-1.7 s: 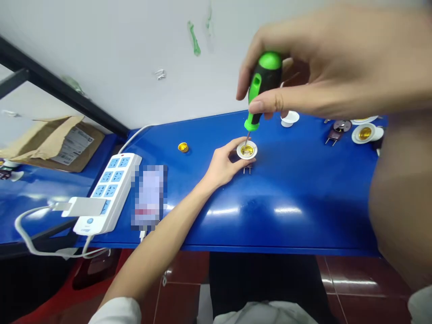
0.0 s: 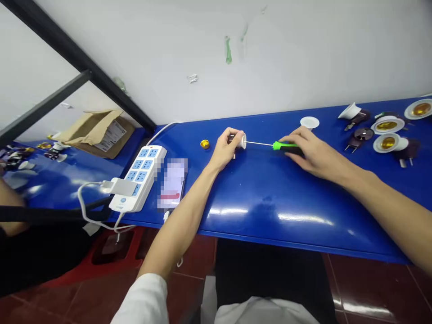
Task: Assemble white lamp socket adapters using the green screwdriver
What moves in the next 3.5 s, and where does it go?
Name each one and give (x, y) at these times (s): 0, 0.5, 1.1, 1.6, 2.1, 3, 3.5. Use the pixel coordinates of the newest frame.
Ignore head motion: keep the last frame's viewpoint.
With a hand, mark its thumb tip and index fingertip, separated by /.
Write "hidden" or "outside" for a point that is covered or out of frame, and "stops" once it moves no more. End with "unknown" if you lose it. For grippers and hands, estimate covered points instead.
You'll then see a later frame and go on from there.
green and black screwdriver: (279, 146) (283, 150) (281, 145) (283, 157) (281, 151) (283, 151) (291, 152)
left hand: (246, 130)/(240, 138) (253, 136)/(245, 138) (245, 129)/(242, 128) (250, 135)/(247, 134) (249, 132)/(245, 132) (251, 133)/(248, 132) (254, 134)/(250, 132)
right hand: (286, 154)/(279, 145) (285, 150)/(283, 155) (291, 151)/(281, 144) (287, 162)/(284, 157) (288, 152)/(280, 153) (290, 152)/(283, 154) (295, 164)/(294, 153)

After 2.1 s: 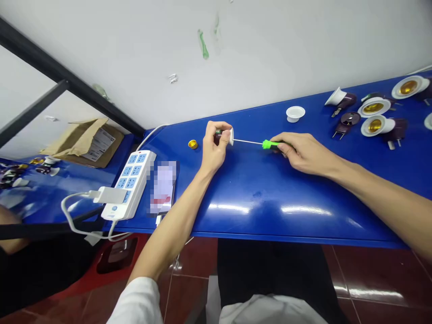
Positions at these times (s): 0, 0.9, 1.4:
green and black screwdriver: (269, 145) (271, 144) (278, 145)
right hand: (275, 146)/(269, 148) (278, 145)/(272, 148) (282, 157)/(282, 146)

